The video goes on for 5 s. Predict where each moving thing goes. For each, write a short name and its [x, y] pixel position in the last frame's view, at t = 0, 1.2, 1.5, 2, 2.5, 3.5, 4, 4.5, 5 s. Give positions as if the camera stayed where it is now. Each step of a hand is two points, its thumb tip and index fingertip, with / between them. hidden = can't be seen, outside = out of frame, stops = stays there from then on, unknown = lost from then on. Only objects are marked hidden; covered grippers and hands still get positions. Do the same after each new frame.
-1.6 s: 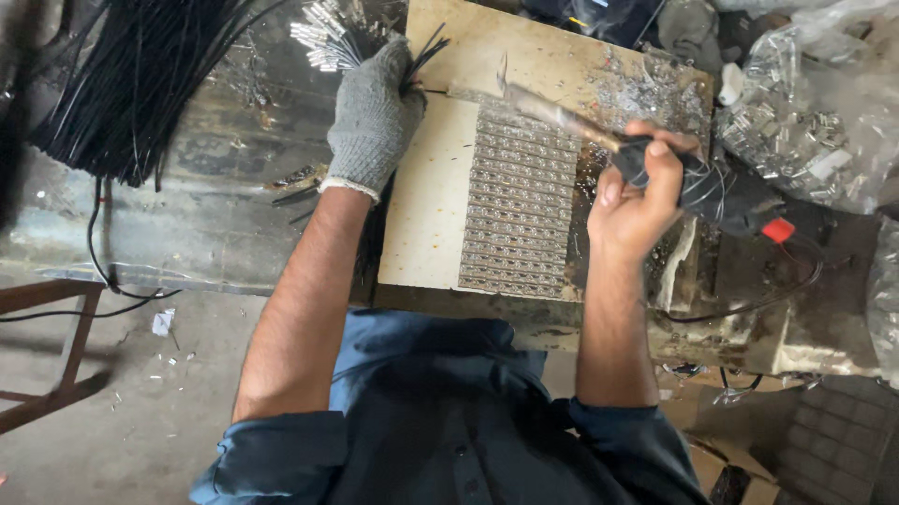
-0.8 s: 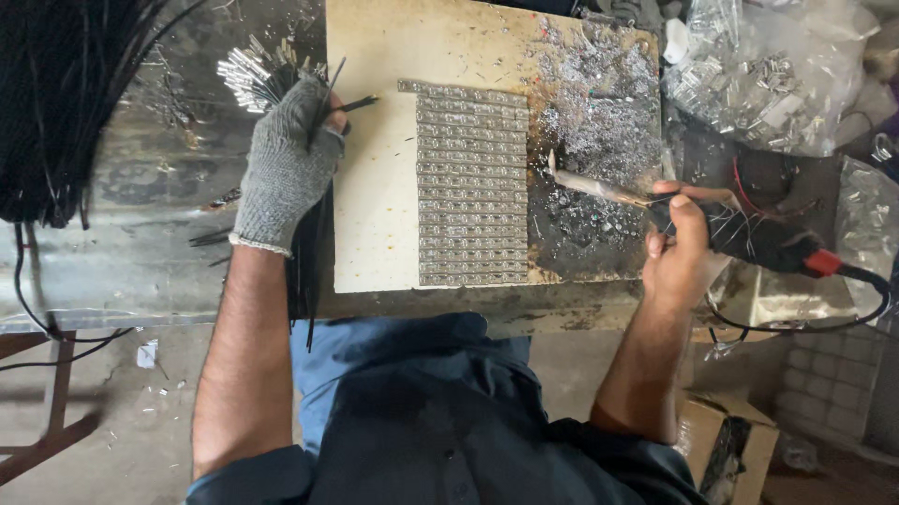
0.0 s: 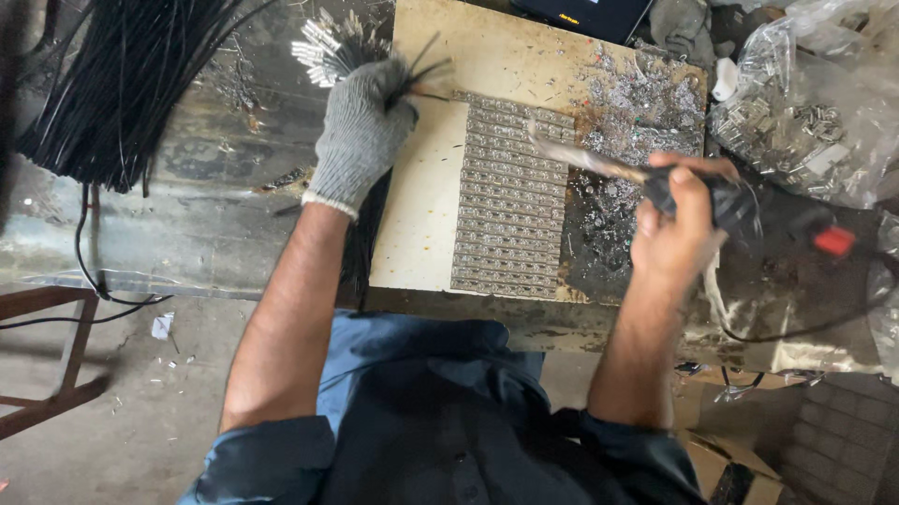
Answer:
soldering iron with black handle: [698, 194] [628, 120] [686, 206] [728, 296] [726, 296] [682, 325] [681, 335] [658, 339] [621, 347]
bundle of black wires with silver ends: [365, 101] [371, 92] [368, 98] [339, 249] [342, 276] [347, 289] [357, 302] [362, 295] [365, 296]
left hand: [405, 97]/[406, 85] [415, 91]/[410, 67] [412, 85]/[409, 50] [376, 261]/[370, 248] [383, 283]/[378, 276] [377, 302]/[384, 283] [404, 313]/[399, 303] [408, 308]/[406, 294] [411, 309]/[403, 301]
right hand: [686, 172]/[694, 164] [607, 99]/[623, 88] [702, 197]/[707, 187] [719, 276]/[728, 269] [723, 276]/[736, 270] [681, 319]/[695, 305] [685, 328]/[696, 314] [656, 331]/[669, 315] [625, 345]/[628, 330]

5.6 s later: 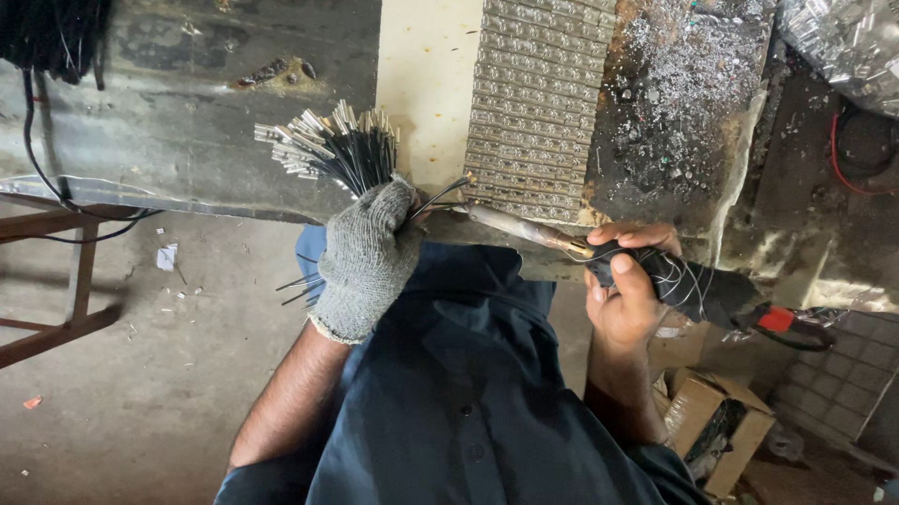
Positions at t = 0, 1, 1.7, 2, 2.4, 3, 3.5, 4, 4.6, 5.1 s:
soldering iron with black handle: [628, 265] [813, 253] [777, 195] [672, 262] [636, 256] [670, 258] [803, 235] [782, 187] [643, 251] [618, 262]
bundle of black wires with silver ends: [368, 196] [267, 167] [356, 181] [366, 184] [368, 183] [367, 183] [263, 132] [358, 160] [366, 160] [371, 158]
left hand: [422, 218]/[416, 202] [335, 160]/[328, 168] [413, 204]/[407, 188] [421, 200]/[410, 194] [423, 198]/[418, 191] [421, 205]/[415, 190] [326, 138]/[322, 137] [410, 192]/[408, 169] [424, 179]/[414, 170] [426, 181]/[417, 163]
right hand: [622, 263]/[631, 245] [840, 257]/[851, 245] [781, 176]/[799, 167] [676, 254]/[688, 236] [628, 249]/[640, 231] [676, 256]/[686, 238] [818, 219]/[829, 204] [786, 170]/[815, 159] [642, 243]/[652, 226] [596, 248]/[619, 231]

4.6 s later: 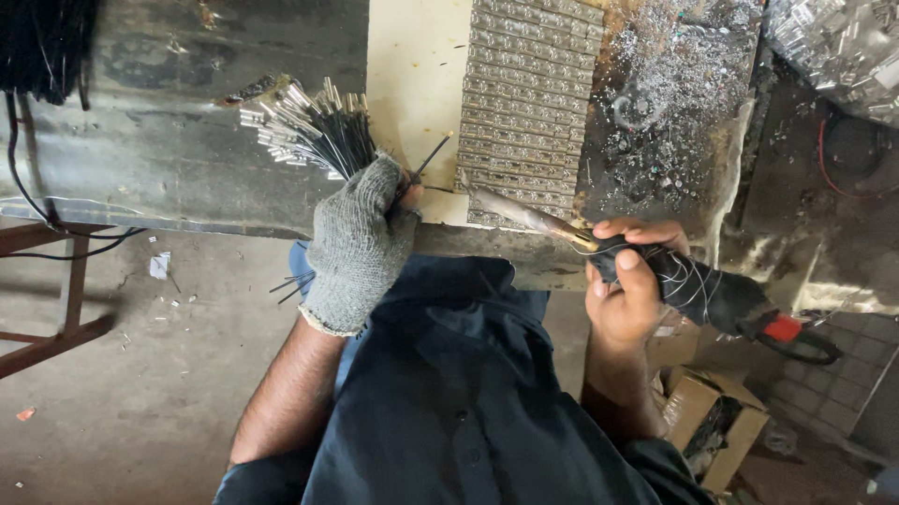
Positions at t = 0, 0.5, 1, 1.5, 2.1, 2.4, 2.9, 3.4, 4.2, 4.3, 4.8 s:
soldering iron with black handle: [632, 262] [606, 274] [654, 262] [616, 260] [662, 261] [776, 260] [766, 190] [640, 248] [583, 271] [584, 270] [736, 239]
bundle of black wires with silver ends: [355, 177] [361, 174] [360, 171] [361, 172] [359, 169] [220, 155] [340, 158] stops
left hand: [414, 194]/[404, 186] [417, 196]/[407, 179] [412, 197]/[404, 183] [411, 196]/[406, 180] [414, 194]/[405, 182] [270, 143]/[277, 147] [396, 185]/[390, 174] [399, 191]/[399, 175] [407, 182]/[407, 166] [407, 183]/[406, 167] [386, 177]/[383, 166]
right hand: [631, 255]/[641, 237] [586, 261]/[608, 244] [658, 255]/[672, 232] [604, 251]/[616, 234] [675, 255]/[686, 235] [780, 247]/[802, 237] [765, 167]/[783, 160] [645, 239]/[648, 226] [556, 271]/[581, 255] [554, 271]/[577, 257] [767, 239]/[761, 221]

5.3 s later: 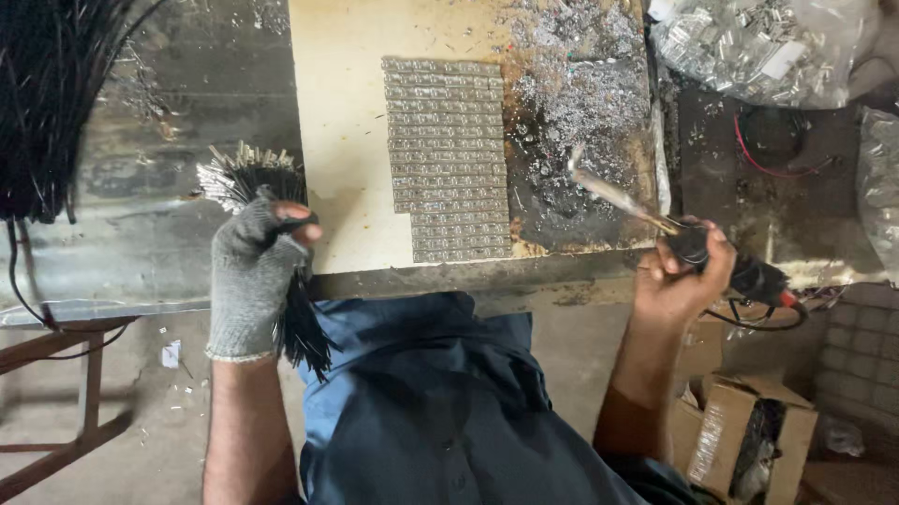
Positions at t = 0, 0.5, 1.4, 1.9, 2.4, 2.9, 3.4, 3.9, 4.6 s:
soldering iron with black handle: [695, 245] [728, 224] [787, 187] stops
bundle of black wires with silver ends: [274, 231] [265, 255] [249, 319] [500, 257] [522, 250] [663, 289] hidden hidden hidden
left hand: [300, 242]/[305, 220] [281, 261]/[270, 254] [261, 333]/[252, 317] [527, 319]/[530, 263] [555, 308]/[541, 231] [562, 423]/[571, 309] [253, 257]/[212, 215] [254, 275]/[236, 239] [60, 38]/outside
right hand: [723, 241]/[710, 230] outside [612, 282]/[603, 285] [518, 309]/[454, 273] [546, 300]/[477, 264] [712, 281]/[684, 276] outside [821, 29]/[841, 47] [782, 121]/[792, 117]

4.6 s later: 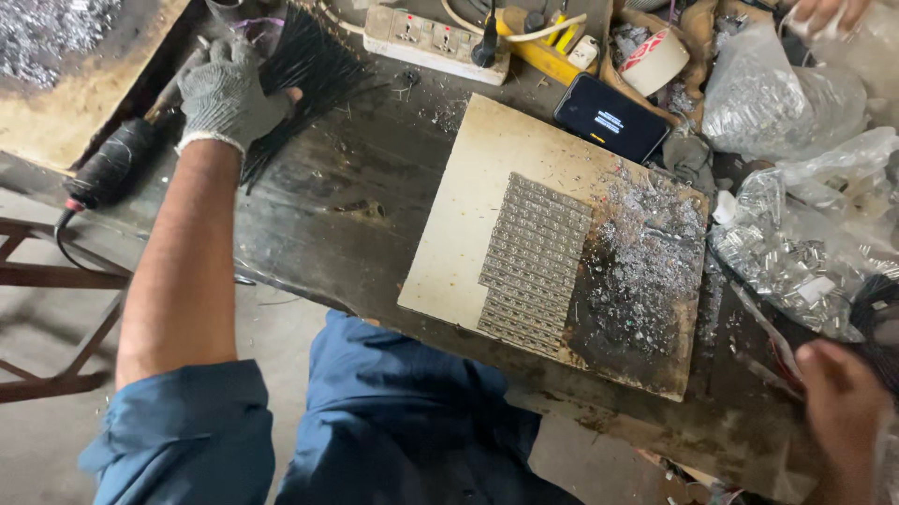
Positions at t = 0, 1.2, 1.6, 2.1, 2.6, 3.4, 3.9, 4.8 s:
bundle of black wires with amber tips: [260, 91] [262, 92] [265, 105] [245, 77] [261, 102] [253, 58] [234, 67] [198, 115]
left hand: [299, 96]/[241, 34] [282, 102]/[271, 74] [279, 111]/[272, 86] [273, 96]/[255, 62] [286, 105]/[278, 64] [273, 79]/[244, 48] [247, 81]/[232, 35] [230, 141]/[217, 117]
right hand: [807, 353]/[815, 353] [707, 463]/[705, 452] [691, 453]/[690, 438] [679, 450]/[677, 430] [637, 442]/[633, 421] [508, 412]/[505, 390] [328, 330]/[329, 299] [272, 120]/[249, 93]

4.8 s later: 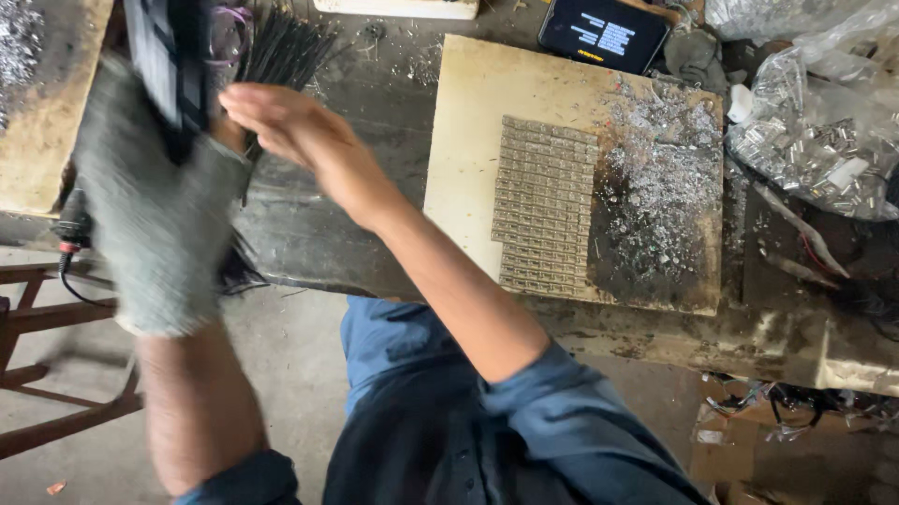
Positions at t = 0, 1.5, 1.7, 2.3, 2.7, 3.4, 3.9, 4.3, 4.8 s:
bundle of black wires with amber tips: [180, 119] [356, 216] [364, 229] [330, 210] [255, 235] [272, 324] [377, 300] [392, 291] [402, 293]
left hand: [220, 140]/[199, 117] [396, 226]/[388, 216] [414, 227]/[397, 215] [387, 219]/[360, 205] [316, 247]/[278, 242] [359, 358]/[327, 315] [415, 308]/[401, 278] [433, 291]/[424, 278] [434, 292]/[428, 283]
right hand: [256, 107]/[222, 82] [352, 287]/[353, 239] [355, 266]/[363, 231] [340, 252]/[344, 233] [326, 271]/[334, 260] [329, 355]/[325, 331] [388, 405]/[392, 402] [394, 398]/[399, 399] [416, 392]/[405, 408]

